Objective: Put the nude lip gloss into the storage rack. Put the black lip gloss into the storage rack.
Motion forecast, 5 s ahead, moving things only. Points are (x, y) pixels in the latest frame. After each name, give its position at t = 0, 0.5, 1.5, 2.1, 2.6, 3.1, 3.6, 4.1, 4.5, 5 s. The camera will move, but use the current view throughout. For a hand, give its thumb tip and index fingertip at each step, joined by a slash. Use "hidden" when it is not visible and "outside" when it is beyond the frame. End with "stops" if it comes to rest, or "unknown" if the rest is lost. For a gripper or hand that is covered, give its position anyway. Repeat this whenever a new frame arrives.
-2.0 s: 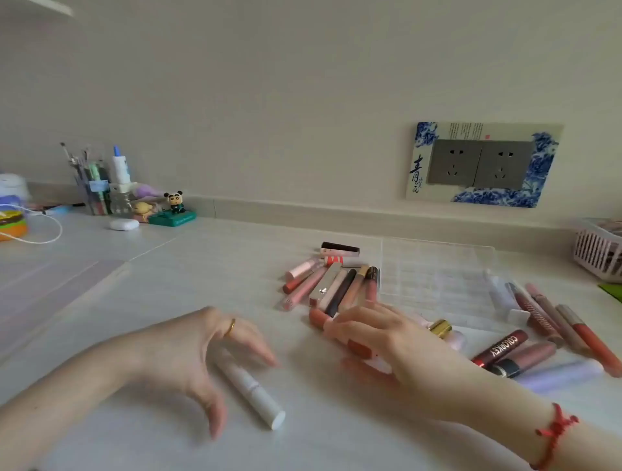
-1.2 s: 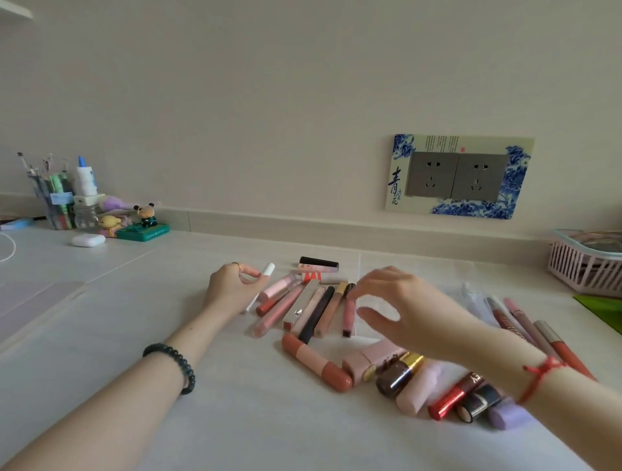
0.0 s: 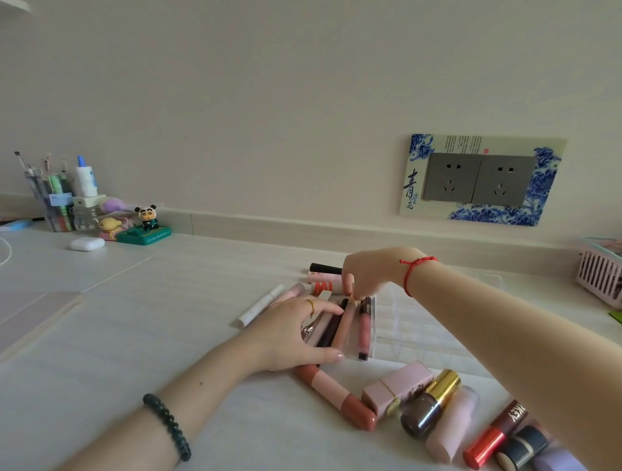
nude lip gloss with beige cap: (344, 324) (352, 279) (400, 234) (395, 251) (398, 252) (401, 252) (444, 249) stops
left hand: (344, 356)/(346, 305) (358, 332)/(364, 262) (400, 238)/(396, 236) (396, 256)/(393, 250) (397, 258)/(393, 252) (396, 255)/(392, 250) (387, 201)/(372, 182) (327, 350)/(324, 297) (328, 356)/(332, 306) (331, 363)/(335, 311)
right hand: (355, 293)/(351, 290) (356, 244)/(358, 241) (394, 228)/(394, 214) (388, 245)/(389, 231) (389, 248)/(389, 234) (388, 250)/(390, 232) (413, 179)/(424, 167) (346, 275)/(328, 272) (347, 291)/(333, 293) (338, 295)/(334, 297)

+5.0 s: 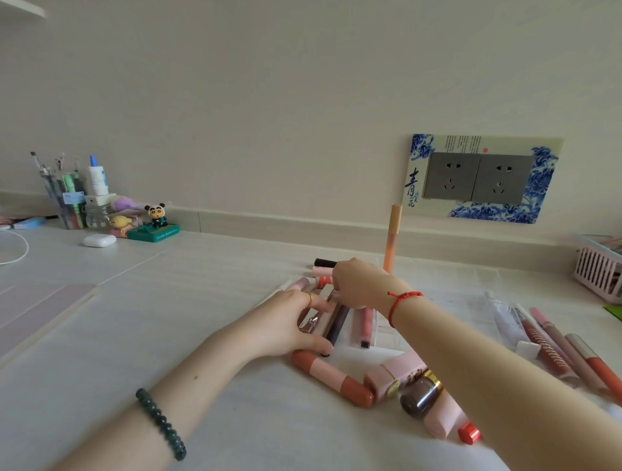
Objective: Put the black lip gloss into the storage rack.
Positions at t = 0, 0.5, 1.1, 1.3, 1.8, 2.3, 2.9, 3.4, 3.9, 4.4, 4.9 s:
black Colorkey lip gloss: (337, 324) (345, 287) (434, 214) (437, 219) (432, 229) (425, 243) stops
left hand: (335, 350)/(339, 302) (353, 341)/(357, 285) (428, 239)/(424, 228) (425, 239)/(426, 229) (412, 242)/(417, 233) (405, 249)/(407, 240) (403, 250)/(404, 241) (408, 240)/(384, 214) (418, 257)/(412, 235) (417, 257)/(408, 236) (415, 257)/(401, 230)
right hand: (341, 288)/(337, 290) (344, 248)/(338, 224) (417, 197)/(419, 176) (422, 205)/(422, 185) (416, 214)/(417, 194) (412, 229)/(410, 210) (408, 238)/(405, 221) (407, 240)/(405, 223) (413, 208)/(414, 193) (412, 212)/(408, 197) (410, 216)/(408, 198)

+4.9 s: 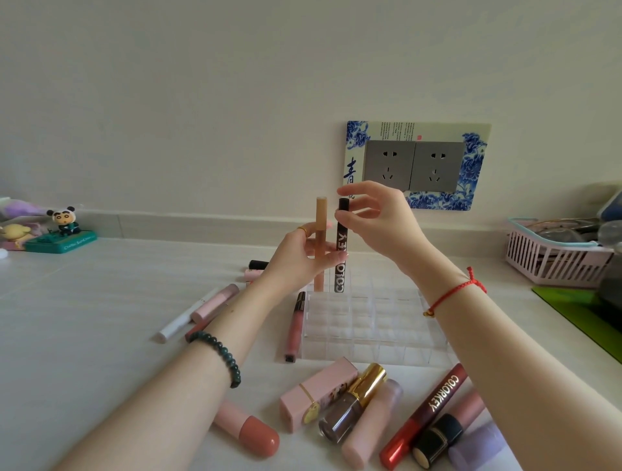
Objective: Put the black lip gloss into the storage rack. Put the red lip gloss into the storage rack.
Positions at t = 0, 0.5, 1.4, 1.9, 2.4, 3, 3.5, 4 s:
red Colorkey lip gloss: (426, 414) (426, 414) (423, 409) (402, 417) (414, 389) (390, 193) (377, 199) (369, 228)
left hand: (347, 254)/(334, 225) (335, 252)/(303, 214) (401, 467)/(422, 417) (403, 464)/(422, 425) (416, 426)/(428, 385) (394, 232)/(391, 216) (370, 220)/(370, 207) (316, 242)/(307, 224)
right hand: (336, 210)/(334, 189) (359, 179)/(361, 151) (436, 393)/(420, 394) (417, 388)/(399, 390) (415, 376)/(399, 375) (388, 189)/(392, 146) (375, 194)/(383, 130) (368, 219)/(374, 177)

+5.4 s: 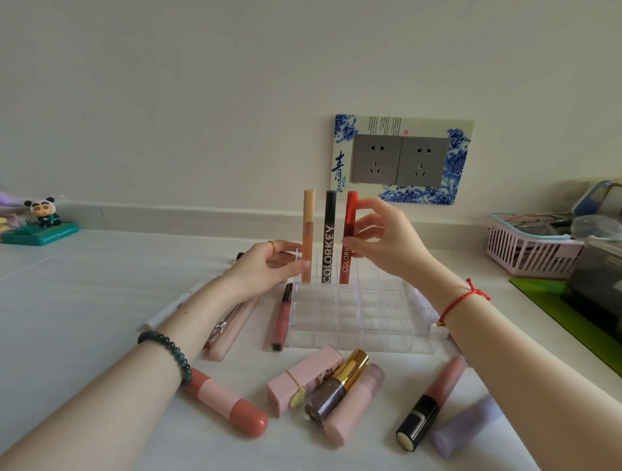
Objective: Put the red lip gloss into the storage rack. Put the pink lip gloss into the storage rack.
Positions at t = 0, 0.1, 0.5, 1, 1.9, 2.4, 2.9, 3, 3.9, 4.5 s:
pink lip gloss with bear charm: (474, 327) (474, 327) (474, 327) (474, 327) (474, 327) (477, 333) (494, 310) (504, 285) (384, 218) (378, 221)
left hand: (309, 262)/(307, 246) (309, 262)/(307, 246) (309, 263)/(307, 247) (308, 257)/(301, 249) (518, 366)/(503, 297) (501, 355)/(479, 318) (516, 348)/(531, 261) (508, 345)/(531, 233) (388, 244)/(384, 227) (282, 267)/(280, 247)
right hand: (342, 240)/(344, 207) (342, 240)/(344, 206) (342, 242)/(343, 208) (371, 206)/(378, 165) (472, 285)/(466, 265) (460, 292)/(443, 282) (476, 252)/(472, 228) (485, 235)/(484, 205) (387, 191)/(385, 148) (382, 204)/(379, 172)

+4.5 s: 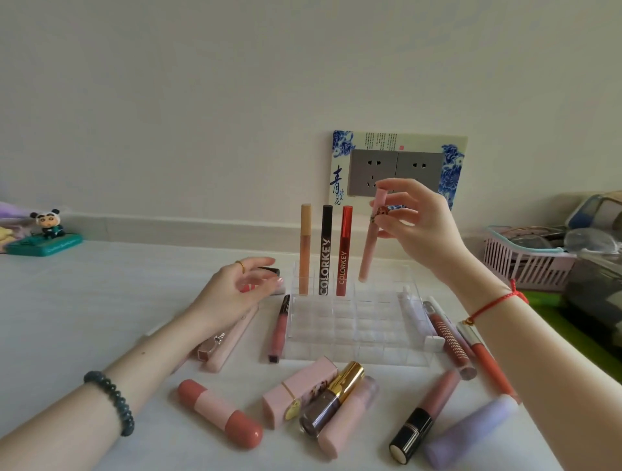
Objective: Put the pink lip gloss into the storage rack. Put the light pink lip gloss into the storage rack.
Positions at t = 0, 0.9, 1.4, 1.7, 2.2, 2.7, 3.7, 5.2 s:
pink lip gloss with bear charm: (372, 235) (365, 252) (367, 253) (359, 261) stops
light pink frosted lip gloss: (230, 340) (230, 340) (230, 340) (230, 340) (230, 340) (230, 340) (242, 332) (373, 229)
left hand: (280, 279)/(278, 259) (294, 296)/(295, 283) (295, 298)/(294, 284) (295, 299)/(296, 283) (250, 249)/(258, 237) (210, 339)/(211, 302) (220, 365)/(229, 303) (345, 278)/(353, 260)
right hand: (377, 218)/(374, 187) (366, 234)/(364, 202) (363, 235)/(367, 199) (368, 227)/(374, 188) (357, 200)/(363, 152) (239, 292)/(226, 260) (237, 297)/(241, 290) (376, 201)/(375, 173)

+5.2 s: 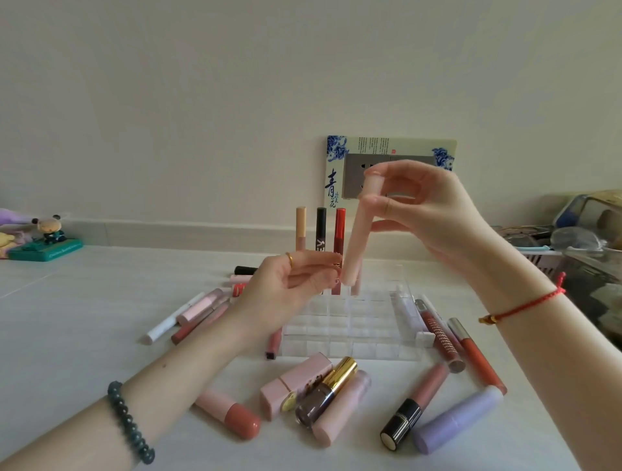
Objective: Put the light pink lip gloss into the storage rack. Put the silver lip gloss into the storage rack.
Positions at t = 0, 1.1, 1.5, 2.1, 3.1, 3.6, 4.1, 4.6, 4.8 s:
light pink frosted lip gloss: (362, 229) (297, 257) (290, 272) (289, 272) (241, 275) stops
silver square lip gloss: (209, 337) (209, 337) (209, 337) (209, 337) (209, 337) (209, 337) (212, 329) (200, 289) (212, 259)
left hand: (336, 276)/(345, 260) (292, 303)/(290, 292) (293, 303)/(290, 295) (293, 304)/(290, 296) (232, 253)/(232, 242) (214, 362)/(227, 306) (222, 354)/(226, 312) (234, 340)/(226, 264) (254, 320)/(246, 254)
right hand: (364, 203)/(364, 177) (299, 234)/(305, 216) (292, 249)/(296, 229) (298, 250)/(301, 226) (279, 226)/(284, 195) (222, 293)/(218, 268) (233, 297)/(232, 289) (225, 251)/(220, 225) (237, 224)/(248, 179)

